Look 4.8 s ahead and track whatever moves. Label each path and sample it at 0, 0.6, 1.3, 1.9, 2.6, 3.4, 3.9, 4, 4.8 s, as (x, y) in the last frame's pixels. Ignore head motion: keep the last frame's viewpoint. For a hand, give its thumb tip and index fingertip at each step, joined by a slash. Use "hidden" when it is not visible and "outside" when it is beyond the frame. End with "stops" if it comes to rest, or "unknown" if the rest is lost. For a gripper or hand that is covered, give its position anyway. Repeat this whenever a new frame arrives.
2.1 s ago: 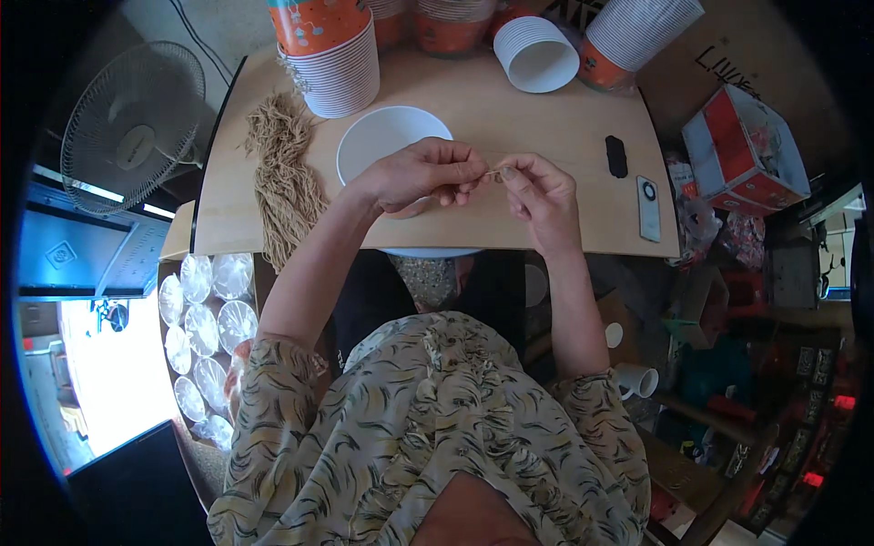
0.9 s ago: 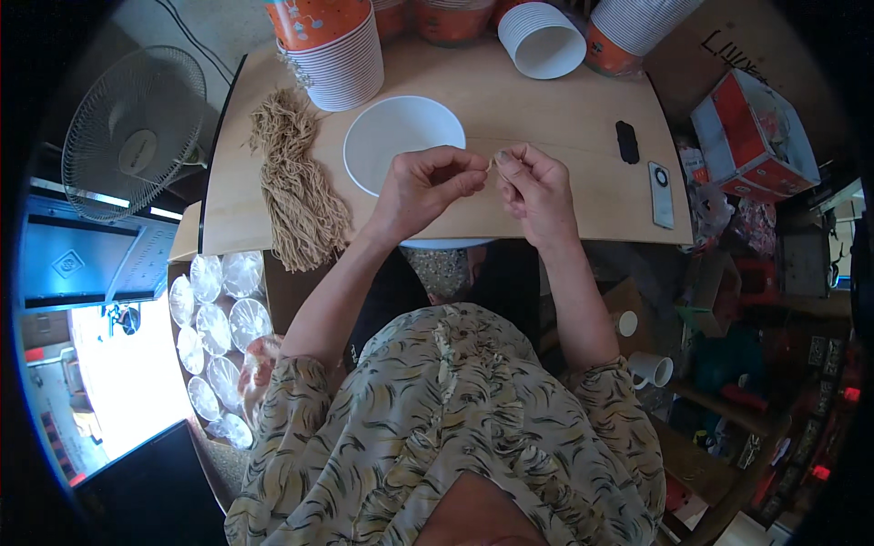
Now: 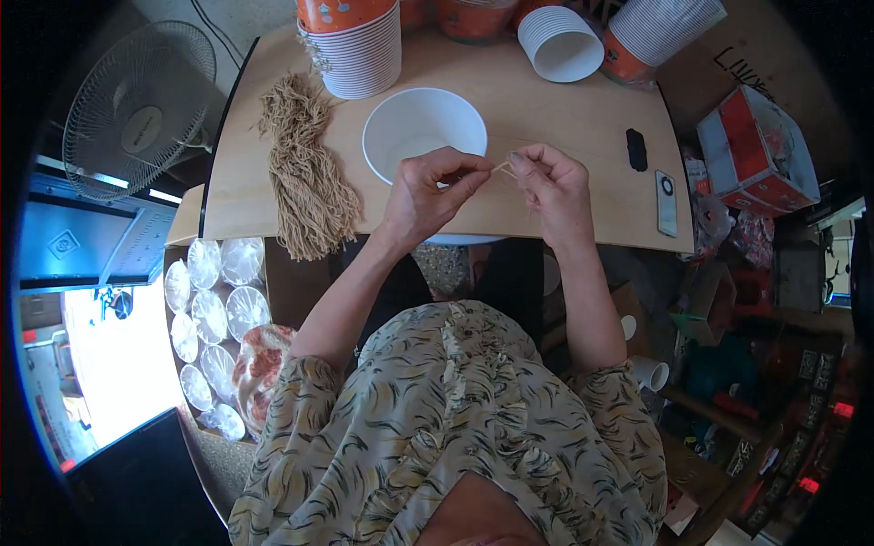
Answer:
single piece of tan twine: (501, 167) (497, 169) (491, 161) (492, 162) (491, 167) (492, 170) (491, 174) (490, 176) (486, 189)
left hand: (483, 176)/(484, 165) (489, 179)/(489, 166) (469, 162)/(472, 157) (477, 168)/(481, 165) (483, 178)/(484, 169) (483, 179)/(484, 170) (478, 174)/(482, 173) (479, 175)/(482, 173) (478, 197)/(479, 184)
right hand: (512, 157)/(511, 161) (504, 162)/(501, 173) (510, 158)/(504, 152) (492, 179)/(497, 171) (497, 171)/(498, 172) (500, 170)/(497, 174) (501, 163)/(492, 163) (496, 170)/(489, 168) (490, 186)/(487, 182)

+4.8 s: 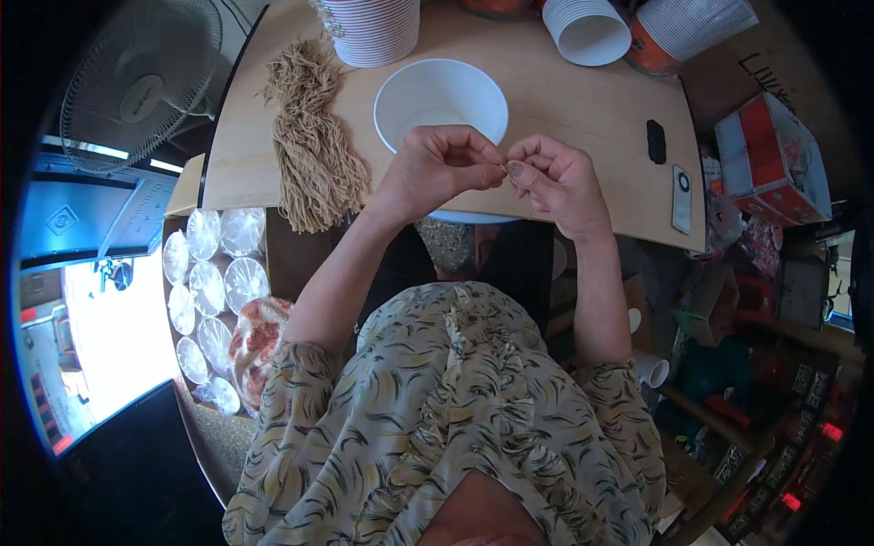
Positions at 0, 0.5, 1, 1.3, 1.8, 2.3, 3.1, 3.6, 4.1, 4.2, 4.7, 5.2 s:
orange paper bucket with white interior: (441, 112) (441, 112) (441, 112) (441, 112) (441, 112) (441, 112) (442, 117) (453, 118) (460, 90) (462, 101) stops
single piece of tan twine: (507, 168) (509, 173) (512, 170) (516, 170) (514, 166) (515, 163) (569, 200) (574, 197) (552, 123) (550, 132) (539, 142) (527, 146)
left hand: (497, 175)/(499, 162) (497, 176)/(494, 169) (500, 177)/(495, 170) (496, 176)/(491, 169) (494, 171)/(499, 156) (495, 170)/(505, 136) (486, 180)/(488, 169) (443, 187)/(450, 138) (491, 161)/(497, 142) (518, 176)/(520, 148) (487, 217)/(488, 219) (488, 257)/(487, 253)
right hand: (511, 165)/(507, 160) (513, 164)/(513, 169) (518, 161)/(509, 163) (530, 156)/(519, 155) (519, 161)/(515, 165) (528, 155)/(521, 161) (663, 245)/(662, 247) (684, 236)/(677, 215) (604, 197)/(587, 149) (593, 192)/(576, 148) (574, 202)/(564, 165) (499, 237)/(493, 217)

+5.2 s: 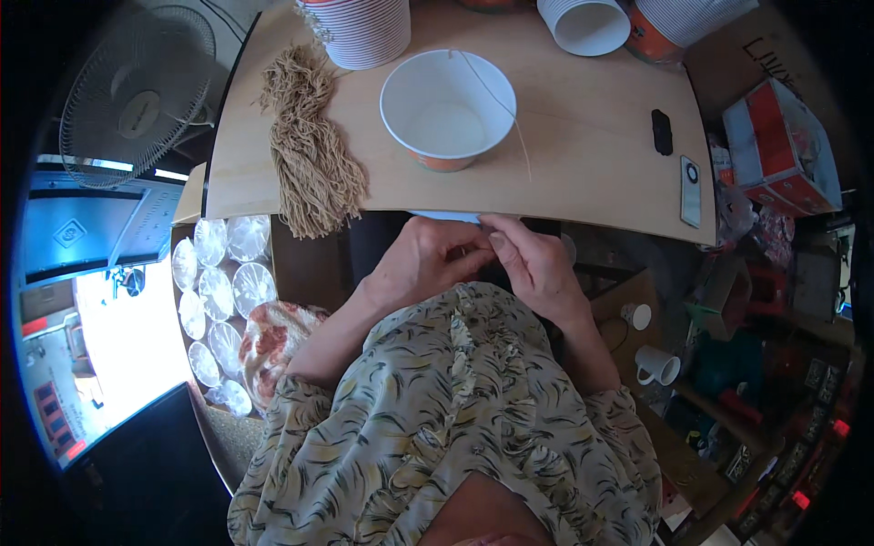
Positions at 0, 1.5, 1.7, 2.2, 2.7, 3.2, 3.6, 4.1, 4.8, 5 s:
orange paper bucket with white interior: (447, 109) (449, 124) (452, 125) (458, 130) (460, 133) (461, 135) (457, 129) stops
single piece of tan twine: (523, 143) (479, 163) (480, 163) (485, 173) (489, 176) (487, 186) (498, 188) (485, 170) stops
left hand: (486, 260)/(485, 256) (454, 160)/(447, 146) (460, 162)/(453, 153) (468, 176)/(466, 164) (465, 182)/(468, 169) (471, 188)/(480, 171) (472, 179)/(470, 167) stops
right hand: (497, 239)/(490, 218) (483, 178)/(493, 183) (484, 176)/(494, 182) (485, 187)/(490, 187) (491, 186)/(495, 186) (492, 194)/(494, 192) (505, 198)/(506, 193) (495, 181)/(490, 180) (497, 178)/(489, 179) (502, 178)/(495, 181)

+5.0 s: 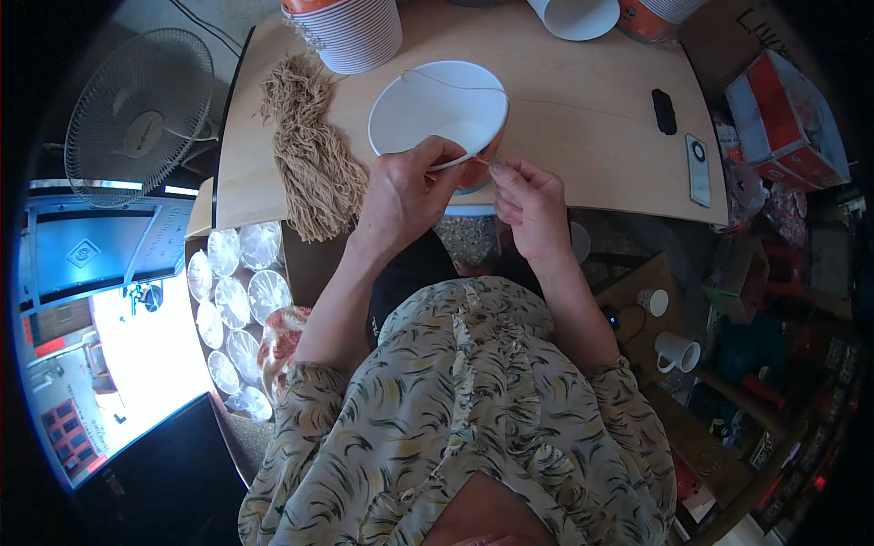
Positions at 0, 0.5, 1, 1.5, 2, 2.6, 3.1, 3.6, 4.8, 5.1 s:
orange paper bucket with white interior: (440, 120) (441, 120) (444, 125) (431, 132) (417, 130) (385, 118) (395, 138) stops
single piece of tan twine: (482, 161) (483, 161) (484, 168) (483, 106) (479, 106) (455, 135) (423, 117) (428, 121) (465, 142) (468, 148)
left hand: (463, 167)/(459, 156) (466, 169)/(461, 156) (475, 185)/(476, 172) (481, 187)/(487, 174) (470, 181)/(465, 173) (457, 172)/(462, 139) (414, 134)/(437, 145) (424, 144)/(439, 158) (450, 157)/(468, 167) (447, 158)/(466, 167)
right hand: (499, 167)/(492, 171) (497, 165)/(492, 172) (491, 176)/(490, 176) (517, 156)/(513, 146) (508, 152)/(510, 156) (459, 128)/(464, 135) (466, 155)/(454, 145) (459, 133)/(438, 75) (478, 148)/(474, 137) (480, 147)/(482, 136)

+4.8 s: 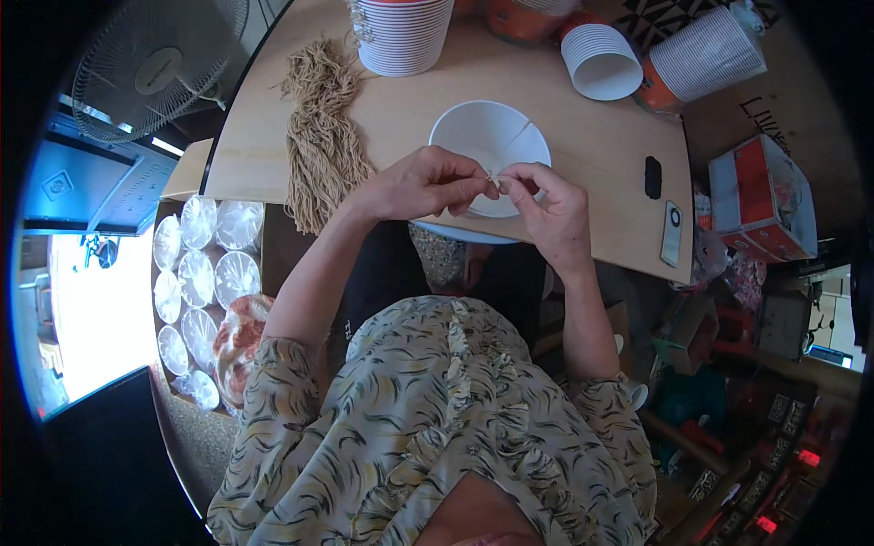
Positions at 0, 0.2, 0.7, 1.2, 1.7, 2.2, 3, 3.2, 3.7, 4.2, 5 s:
left hand: (482, 186)/(492, 198) (481, 186)/(491, 197) (471, 181)/(481, 188) (469, 182)/(479, 181) (470, 186)/(477, 177) (470, 184)/(469, 164) (463, 174)/(465, 170) (463, 169)/(467, 165) (469, 178)/(471, 173) (477, 188)/(476, 179) (477, 183)/(479, 181)
right hand: (508, 183)/(505, 173) (511, 184)/(515, 174) (514, 173)/(517, 176) (502, 164)/(497, 166) (498, 163)/(494, 166) (489, 167)/(485, 168) (508, 161)/(505, 154) (495, 185)/(498, 171) (487, 187)/(490, 183) (492, 182)/(491, 183) (496, 177)/(487, 173)

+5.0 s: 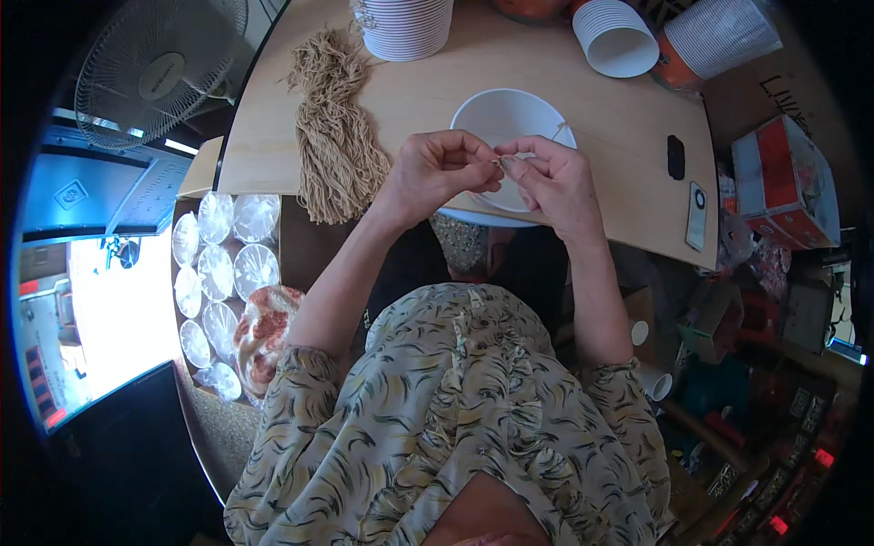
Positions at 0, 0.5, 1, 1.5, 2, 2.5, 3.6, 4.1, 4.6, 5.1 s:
orange paper bucket with white interior: (512, 149) (512, 149) (512, 149) (512, 149) (512, 149) (512, 149) (512, 149) (512, 149) (530, 161) (564, 150)
single piece of tan twine: (498, 161) (500, 171) (508, 166) (501, 169) (508, 170) (506, 171) (518, 176) (525, 165) (576, 156) (579, 157)
right hand: (510, 158)/(501, 154) (505, 171)/(502, 168) (515, 164)/(516, 164) (508, 166)/(504, 167) (520, 159)/(511, 154) (512, 165)/(508, 166) (528, 156)/(523, 159) (536, 165)/(527, 147) (587, 168)/(587, 168) (622, 188)/(616, 185)

